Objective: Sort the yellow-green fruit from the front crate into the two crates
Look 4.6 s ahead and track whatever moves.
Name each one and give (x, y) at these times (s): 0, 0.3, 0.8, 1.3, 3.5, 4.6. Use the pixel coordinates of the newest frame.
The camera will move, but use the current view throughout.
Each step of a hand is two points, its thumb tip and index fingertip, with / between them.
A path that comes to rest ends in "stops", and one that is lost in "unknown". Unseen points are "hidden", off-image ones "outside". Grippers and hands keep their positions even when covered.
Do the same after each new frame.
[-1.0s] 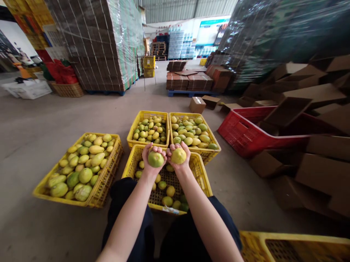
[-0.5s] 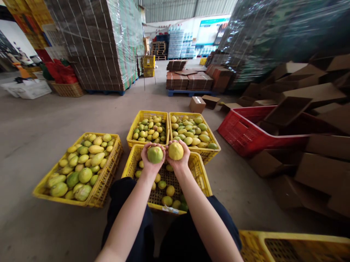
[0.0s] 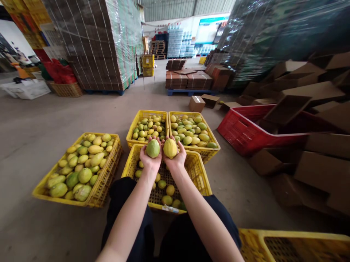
left hand: (147, 144)/(149, 137) (147, 145)/(149, 137) (147, 145)/(148, 139) (143, 145)/(143, 139) (179, 123)/(178, 127) (158, 186)/(154, 180)
right hand: (177, 141)/(172, 135) (175, 142)/(172, 136) (173, 143)/(172, 139) (168, 145)/(166, 142) (188, 160)/(185, 161) (192, 160)/(191, 160)

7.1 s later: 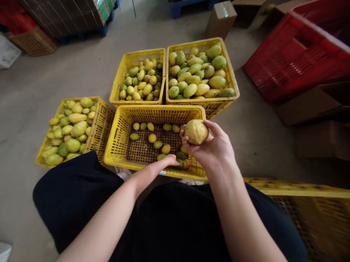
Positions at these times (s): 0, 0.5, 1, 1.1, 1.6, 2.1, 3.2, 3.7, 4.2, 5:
bumpy pale yellow fruit: (196, 132) (202, 115) hidden hidden hidden hidden hidden hidden hidden hidden
green fruit with pale patch: (179, 164) (169, 140) (159, 116) (146, 99) (140, 111) (146, 116) (149, 112) (156, 101) (150, 106) (153, 102)
right hand: (202, 120)/(198, 120) (203, 112)/(197, 114) (193, 100)/(187, 101) (177, 103)/(176, 103) (167, 102)/(157, 108) (152, 101)/(140, 102) (154, 100)/(151, 103) (162, 94)/(158, 95) (160, 96)/(147, 105) (161, 88)/(155, 92)

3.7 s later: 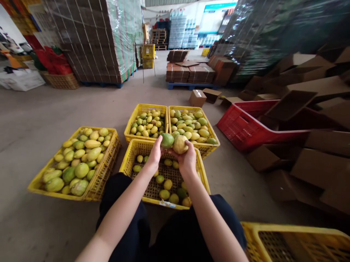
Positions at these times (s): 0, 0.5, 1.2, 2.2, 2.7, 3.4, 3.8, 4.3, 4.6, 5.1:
bumpy pale yellow fruit: (180, 144) (179, 148) (180, 143) (185, 142) (183, 137) (182, 137) (184, 136) (182, 137) (180, 136) (177, 135)
green fruit with pale patch: (167, 140) (163, 143) (165, 141) (166, 139) (164, 133) (165, 134) (166, 135) (163, 134) stops
left hand: (162, 135)/(169, 136) (158, 131)/(166, 141) (162, 132)/(171, 142) (173, 146)/(166, 134) (169, 145)/(159, 129) (168, 145)/(160, 127) (169, 147)/(163, 128) (165, 141)/(159, 128) (159, 139)/(159, 132) (153, 134)/(153, 130)
right hand: (185, 139)/(181, 139) (182, 140)/(172, 143) (185, 136)/(180, 138) (180, 139)/(193, 140) (175, 143)/(191, 133) (175, 143)/(190, 136) (177, 143)/(193, 136) (177, 143)/(190, 137) (185, 139)/(187, 137) (184, 139)/(186, 131)

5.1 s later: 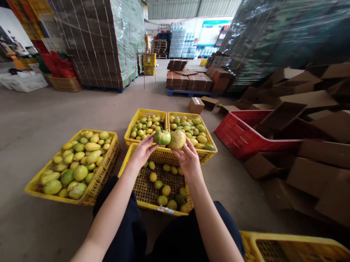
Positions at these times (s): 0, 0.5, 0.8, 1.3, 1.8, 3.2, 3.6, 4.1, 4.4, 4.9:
bumpy pale yellow fruit: (177, 140) (176, 142) (176, 142) (173, 143) (174, 143) (202, 152) (206, 153) (180, 172) (175, 181) (185, 141)
left hand: (154, 138)/(154, 135) (162, 141)/(161, 138) (155, 138)/(156, 138) (153, 135)/(154, 134) (156, 136)/(157, 133) unknown
right hand: (183, 144)/(185, 137) (177, 145)/(181, 139) (179, 144)/(180, 141) (177, 145)/(175, 143) (176, 145)/(175, 142) (209, 149)/(198, 147) (213, 151)/(201, 148) (180, 166)/(180, 166) (171, 171)/(174, 172) (184, 139)/(184, 140)

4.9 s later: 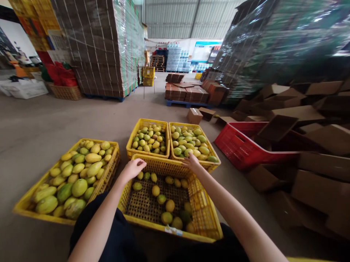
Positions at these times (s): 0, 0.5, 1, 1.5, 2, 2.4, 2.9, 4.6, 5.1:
yellow-green pointed fruit: (154, 178) (154, 178) (154, 178) (154, 178) (154, 178) (154, 178) (153, 176) (194, 181) (181, 178)
smooth round yellow fruit: (170, 206) (170, 206) (170, 206) (170, 206) (170, 206) (170, 206) (170, 206) (166, 184) (163, 172)
left hand: (146, 163)/(146, 165) (148, 172)/(147, 173) (150, 204)/(147, 205) (139, 216)/(138, 214) (152, 204)/(148, 206) (150, 188)/(147, 185) (155, 179)/(157, 181) (174, 190)/(168, 182) (170, 184)/(166, 167)
right hand: (188, 151)/(187, 151) (193, 173)/(192, 171) (188, 197)/(188, 195) (185, 223)/(186, 223) (183, 213)/(182, 212) (177, 184)/(175, 185) (170, 221)/(168, 219) (198, 176)/(195, 176) (180, 179)/(180, 170)

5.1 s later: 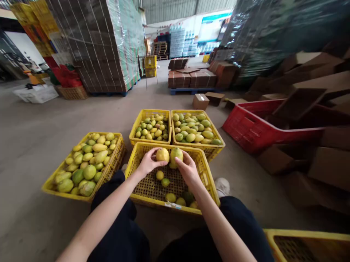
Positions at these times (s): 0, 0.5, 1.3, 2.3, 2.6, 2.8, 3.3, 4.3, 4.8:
yellow-green pointed fruit: (176, 156) (177, 155) (179, 156) (174, 162) (174, 157) (173, 154) (166, 155) (157, 160) (158, 158)
smooth round yellow fruit: (162, 156) (164, 155) (165, 157) (160, 160) (165, 164) (168, 161) (170, 169) (172, 162) (171, 161)
left hand: (167, 163)/(163, 149) (169, 158)/(164, 150) (171, 162)/(163, 151) (160, 150)/(163, 154) (163, 153)/(167, 154) (161, 150)/(169, 149) (166, 152)/(170, 155) (154, 149)/(162, 150) (154, 148)/(160, 147)
right hand: (174, 157)/(176, 150) (174, 155)/(176, 150) (174, 158)/(180, 153) (176, 155)/(171, 156) (171, 157)/(173, 150) (162, 164)/(172, 147) (159, 175)/(164, 159) (171, 158)/(169, 156) (173, 155)/(170, 152)

